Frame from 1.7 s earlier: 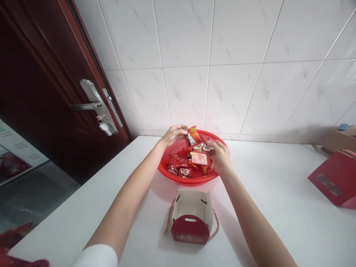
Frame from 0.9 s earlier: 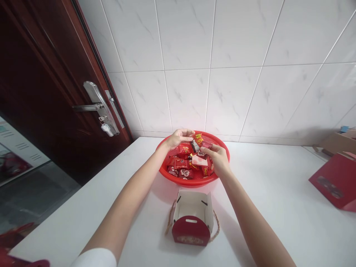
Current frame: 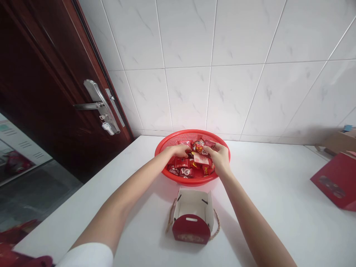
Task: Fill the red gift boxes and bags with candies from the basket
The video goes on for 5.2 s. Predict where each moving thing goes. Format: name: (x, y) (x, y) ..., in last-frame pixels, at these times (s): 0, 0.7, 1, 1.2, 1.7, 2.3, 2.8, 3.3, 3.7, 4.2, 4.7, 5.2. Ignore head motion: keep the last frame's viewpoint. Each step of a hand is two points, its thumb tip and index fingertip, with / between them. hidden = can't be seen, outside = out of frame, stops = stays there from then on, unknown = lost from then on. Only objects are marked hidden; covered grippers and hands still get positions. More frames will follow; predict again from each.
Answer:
left hand: (186, 159)/(191, 156) (186, 151)/(192, 151) (186, 152)/(189, 153) (185, 165)/(186, 161) (188, 147)/(182, 146) (181, 151)/(182, 150) (181, 168)/(176, 162) (180, 171)/(177, 163) (186, 161)/(185, 158) (195, 137)/(189, 141) (202, 141)/(198, 141) (201, 142)/(198, 144)

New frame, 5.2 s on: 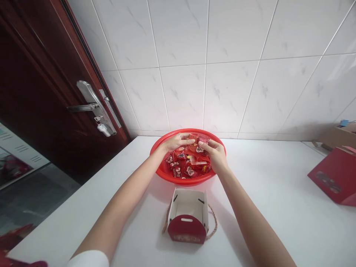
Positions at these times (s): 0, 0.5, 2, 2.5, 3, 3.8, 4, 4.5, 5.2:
bunch of red candy packets: (199, 145) (202, 144) (209, 143) (210, 143) (209, 142) (195, 145) (193, 146) stops
left hand: (197, 142)/(194, 143) (190, 161)/(192, 163) (196, 140)/(192, 142) (207, 159)/(208, 157) (203, 148)/(202, 147) (195, 146)/(192, 144) (193, 149)/(192, 148) (191, 151)/(191, 146) (187, 140)/(189, 146)
right hand: (199, 141)/(199, 142) (206, 137)/(207, 139) (210, 136)/(212, 138) (210, 137)/(211, 138) (210, 137)/(211, 138) (195, 139)/(195, 141) (189, 143)/(192, 146) (187, 145)/(191, 148) (186, 147)/(190, 146)

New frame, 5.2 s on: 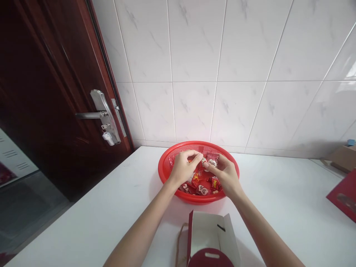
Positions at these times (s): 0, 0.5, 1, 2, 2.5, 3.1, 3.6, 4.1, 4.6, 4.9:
bunch of red candy packets: (207, 162) (207, 164) (211, 164) (218, 162) (220, 160) (219, 160) (222, 157) (220, 160) (219, 163) (221, 166)
left hand: (203, 154)/(203, 160) (204, 151)/(199, 163) (207, 155)/(205, 165) (206, 157)/(208, 165) (206, 151)/(208, 161) (204, 150)/(205, 159) (201, 150)/(202, 155) (200, 151)/(202, 157) (208, 157)/(210, 164) (207, 156)/(210, 160)
right hand: (204, 161)/(205, 160) (203, 164)/(206, 161) (206, 167)/(207, 159) (213, 167)/(213, 159) (217, 164)/(217, 155) (221, 160)/(213, 152) (228, 147)/(223, 151) (224, 154)/(218, 156) (214, 170)/(214, 159) (222, 169)/(220, 158)

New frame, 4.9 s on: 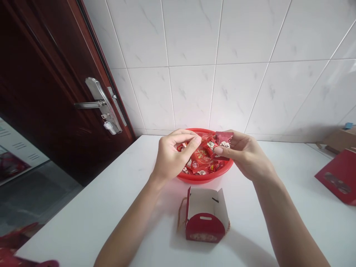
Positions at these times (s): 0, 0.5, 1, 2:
red gift box with rope handles: (206, 216) (206, 216) (205, 223) (205, 220)
bunch of red candy packets: (214, 147) (229, 154) (211, 191) (205, 195)
left hand: (201, 138)/(204, 143) (205, 192)/(200, 205) (209, 237)/(214, 198) (205, 229)/(196, 207)
right hand: (215, 149)/(214, 140) (232, 157)/(232, 145) (211, 193)/(208, 188) (213, 194)/(212, 194)

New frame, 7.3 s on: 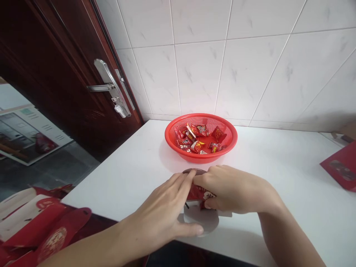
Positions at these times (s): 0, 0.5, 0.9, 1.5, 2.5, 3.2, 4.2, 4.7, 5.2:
red gift box with rope handles: (202, 204) (200, 201) (199, 200) (198, 196) (196, 194) (196, 184) (199, 175) (200, 185) (204, 211)
bunch of red candy packets: (201, 194) (195, 198) hidden hidden (192, 191) (189, 188) (199, 174) (202, 178) (206, 188)
left hand: (201, 227)/(200, 179) (199, 217)/(199, 170) (201, 221)/(199, 168) (199, 220)/(203, 168) (200, 210)/(201, 164) (199, 198)/(201, 158) (193, 182)/(197, 150) (189, 177)/(198, 158) (187, 190)/(204, 179)
right hand: (209, 201)/(206, 203) (206, 197)/(204, 206) (194, 215)/(191, 212) (195, 218)/(194, 211) (190, 187)/(190, 189) (194, 185)/(187, 183) (212, 167)/(198, 169) (210, 170)/(205, 176) (210, 182)/(203, 189)

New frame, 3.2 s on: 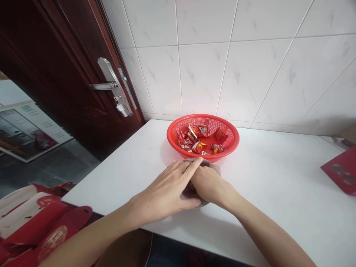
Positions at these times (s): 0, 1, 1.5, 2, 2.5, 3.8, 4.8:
red gift box with rope handles: (199, 185) (201, 176) (203, 186) (207, 212) (208, 210) (211, 209) (212, 202)
bunch of red candy packets: (191, 188) (201, 175) (204, 179) (209, 190) (206, 205) (206, 208) hidden
left hand: (201, 199)/(204, 159) (195, 183)/(199, 151) (191, 178)/(200, 158) (189, 191)/(207, 180) (190, 199)/(208, 187) (192, 193)/(213, 175) (215, 175)/(219, 173)
right hand: (196, 186)/(189, 184) (214, 168)/(201, 170) (212, 171)/(207, 177) (212, 183)/(206, 190) (217, 199)/(220, 213) (226, 205)/(219, 209) (222, 185)/(220, 184)

